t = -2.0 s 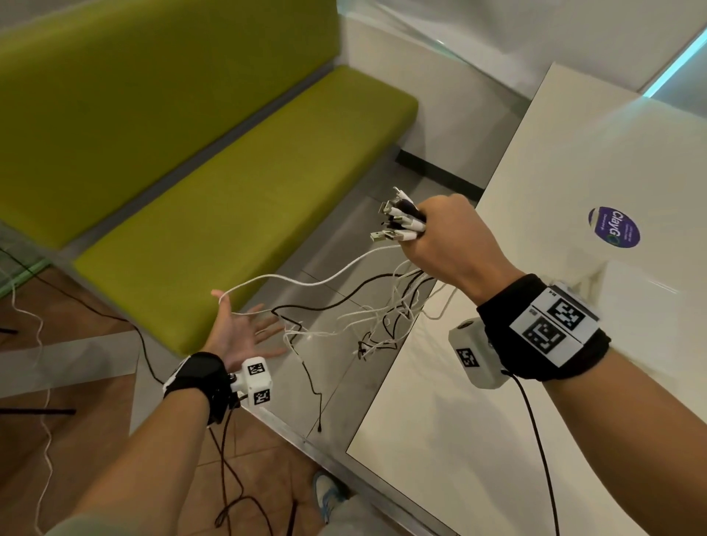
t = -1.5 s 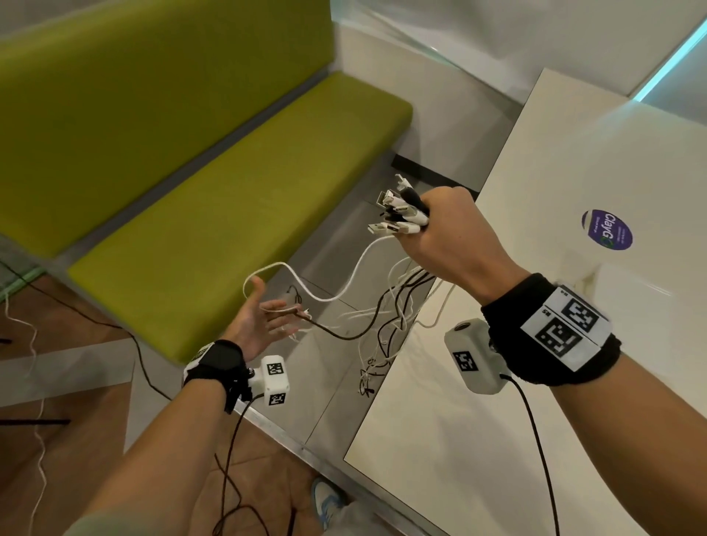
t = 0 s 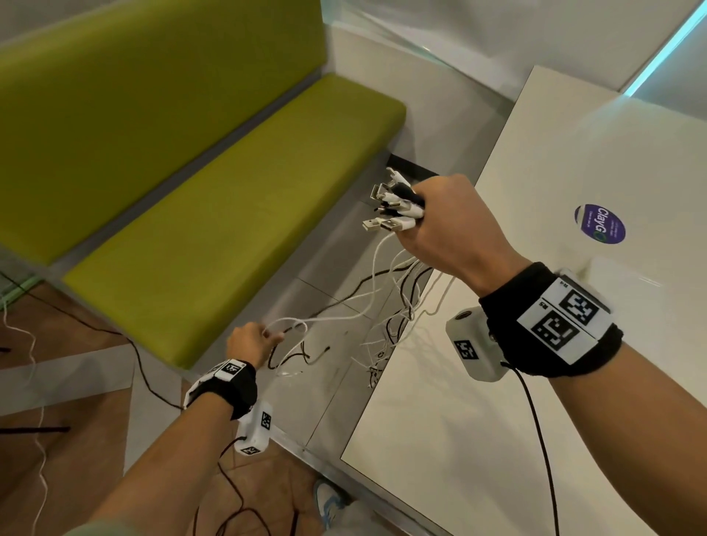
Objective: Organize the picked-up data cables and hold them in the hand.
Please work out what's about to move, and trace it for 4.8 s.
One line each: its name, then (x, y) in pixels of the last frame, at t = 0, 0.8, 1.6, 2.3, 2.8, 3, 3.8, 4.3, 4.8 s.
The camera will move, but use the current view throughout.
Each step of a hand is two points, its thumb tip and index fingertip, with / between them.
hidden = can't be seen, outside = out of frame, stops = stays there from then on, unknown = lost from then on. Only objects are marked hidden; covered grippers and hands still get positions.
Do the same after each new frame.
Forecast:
bundle of black and white data cables: (395, 267) (372, 277) (367, 284) (366, 295) (363, 277) (377, 274) (381, 280) (361, 289) (380, 288)
left hand: (283, 333)/(270, 349) (265, 322)/(261, 321) (393, 282)/(368, 306) (346, 325)/(336, 350) (318, 347)/(313, 328) (340, 339)/(336, 279) (384, 286)/(369, 314) (356, 309)/(333, 331) (368, 329)/(378, 272)
right hand: (389, 214)/(417, 228) (360, 233)/(377, 247) (332, 210)/(361, 238) (350, 209)/(395, 233) (354, 175)/(383, 202) (358, 187)/(389, 211) (354, 195)/(390, 215) (330, 203)/(365, 222) (335, 206)/(376, 230)

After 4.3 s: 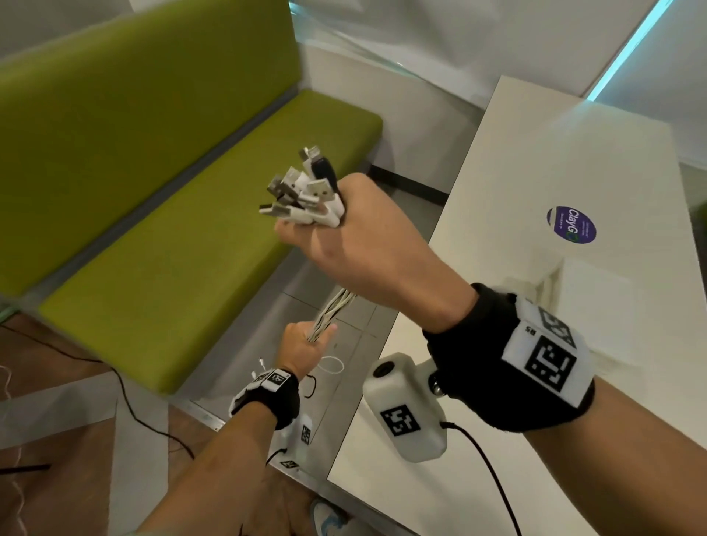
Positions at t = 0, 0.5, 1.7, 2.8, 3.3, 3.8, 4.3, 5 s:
bundle of black and white data cables: (334, 306) (346, 306) (355, 284) (419, 344) (498, 424) (590, 501) (637, 526) (636, 453)
left hand: (335, 324)/(313, 348) (345, 345)/(353, 286) (389, 278)/(368, 299) (359, 348)/(349, 359) (412, 372)/(406, 374) (580, 502)/(571, 481) (588, 497)/(548, 479) (611, 468)/(582, 458)
right hand: (287, 226)/(321, 244) (297, 227)/(337, 249) (314, 208)/(362, 243) (444, 266)/(466, 310) (587, 416)/(610, 463) (650, 448)/(663, 498) (675, 482)/(690, 530) (627, 444)/(599, 470)

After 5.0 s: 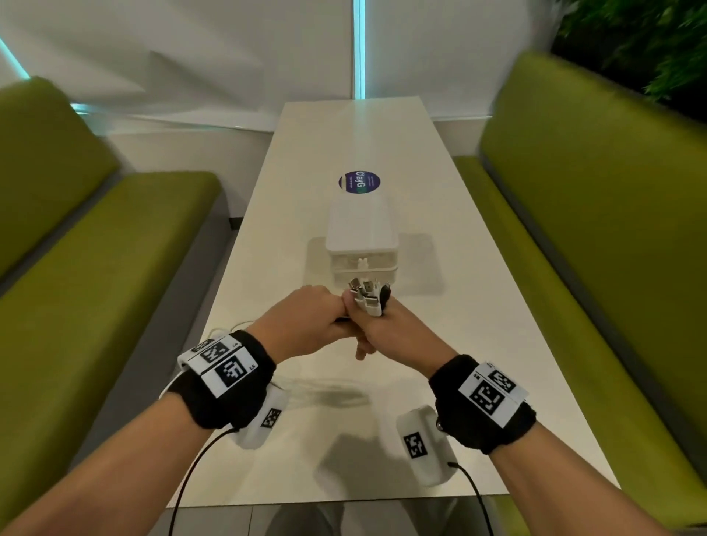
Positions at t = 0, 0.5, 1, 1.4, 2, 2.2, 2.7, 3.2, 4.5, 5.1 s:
bundle of black and white data cables: (370, 301) (352, 294) (351, 324) (364, 322) (367, 312) (363, 320) (361, 343) (364, 337) (370, 315) (364, 326)
left hand: (365, 325)/(353, 334) (357, 324)/(333, 336) (334, 334)/(319, 340) (333, 328)/(321, 342) (311, 304)/(297, 345) (316, 301)/(301, 348) (345, 293)/(351, 344) (340, 359)/(307, 367) (276, 356)/(259, 356) (252, 332)/(234, 341)
right hand: (342, 292)/(346, 330) (331, 280)/(333, 315) (313, 336)/(345, 359) (329, 326)/(340, 352) (338, 303)/(351, 327) (332, 292)/(345, 334) (346, 285)/(328, 299) (363, 266)/(371, 302) (392, 253)/(418, 269) (386, 263)/(411, 278)

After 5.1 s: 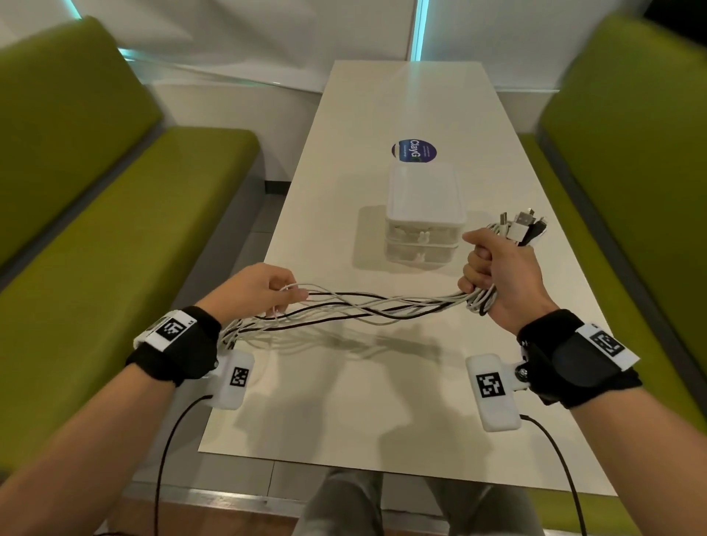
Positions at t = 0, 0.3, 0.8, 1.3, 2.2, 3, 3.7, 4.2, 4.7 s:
bundle of black and white data cables: (431, 303) (424, 311) (422, 309) (425, 311) (390, 316) (278, 261) (189, 234) (282, 251) (425, 320)
left hand: (310, 296)/(290, 303) (282, 316)/(284, 318) (266, 297)/(221, 303) (219, 290)/(191, 306) (213, 289)/(202, 305) (179, 313)/(177, 347) (160, 372)/(164, 329) (309, 263)/(309, 287) (384, 329)/(354, 337)
right hand: (464, 238)/(494, 257) (464, 247)/(495, 264) (455, 251)/(489, 265) (455, 253)/(488, 264) (423, 261)/(454, 267) (199, 186)/(217, 195) (117, 147)/(141, 154) (230, 186)/(256, 200) (400, 262)/(434, 274)

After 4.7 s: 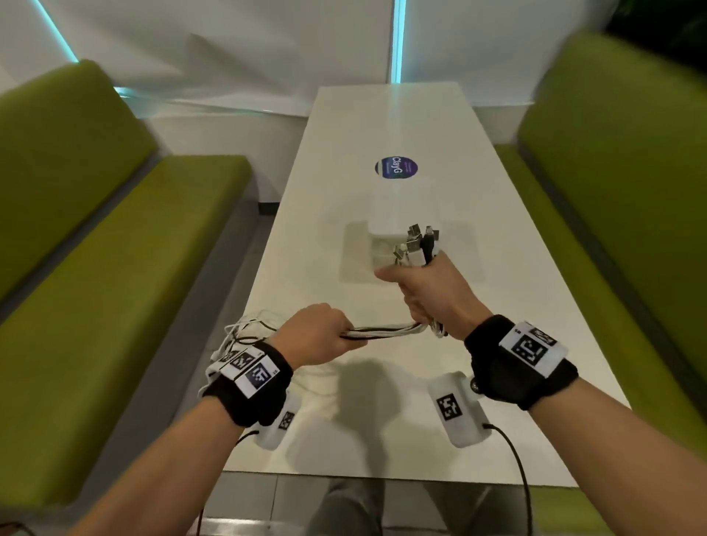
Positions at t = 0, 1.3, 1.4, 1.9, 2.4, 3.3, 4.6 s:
bundle of black and white data cables: (407, 327) (381, 330) (377, 330) (397, 337) (409, 327) (391, 317) (398, 324)
left hand: (371, 338)/(343, 348) (368, 341)/(357, 339) (364, 343)/(355, 339) (368, 351)/(347, 355) (363, 323)/(337, 345) (372, 291)/(381, 338) (421, 376)/(412, 316)
right hand: (377, 274)/(409, 283) (356, 374)/(379, 358) (355, 373)/(376, 355) (376, 352)/(388, 365) (373, 324)/(380, 352) (376, 283)/(371, 314) (367, 304)/(369, 290)

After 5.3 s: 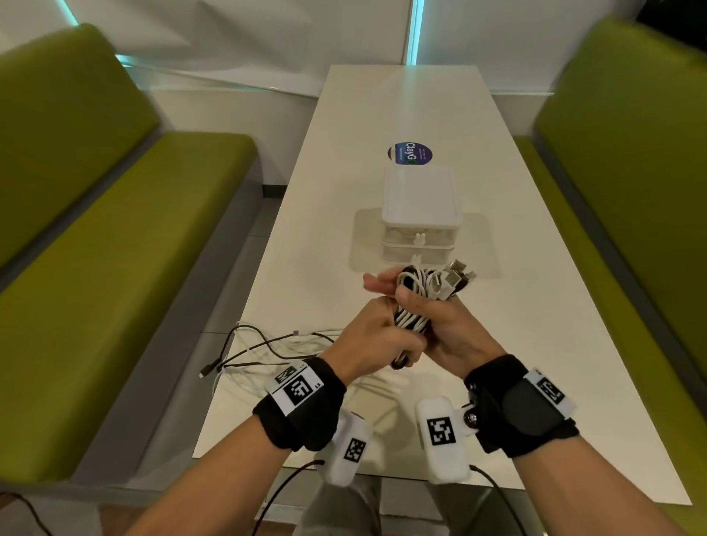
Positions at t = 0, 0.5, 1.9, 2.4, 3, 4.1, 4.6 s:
bundle of black and white data cables: (414, 304) (414, 308) (429, 323) (425, 328) (431, 316) (445, 314) (455, 323)
left hand: (412, 352)/(417, 334) (415, 351)/(417, 354) (346, 328)/(348, 329) (354, 327)/(350, 332) (273, 315)/(292, 308) (264, 314)/(290, 302) (407, 348)/(387, 342)
right hand: (393, 288)/(379, 273) (382, 297)/(404, 308) (406, 268)/(418, 285) (400, 273)/(421, 291) (415, 260)/(432, 275) (433, 257)/(453, 273) (430, 261)/(449, 280)

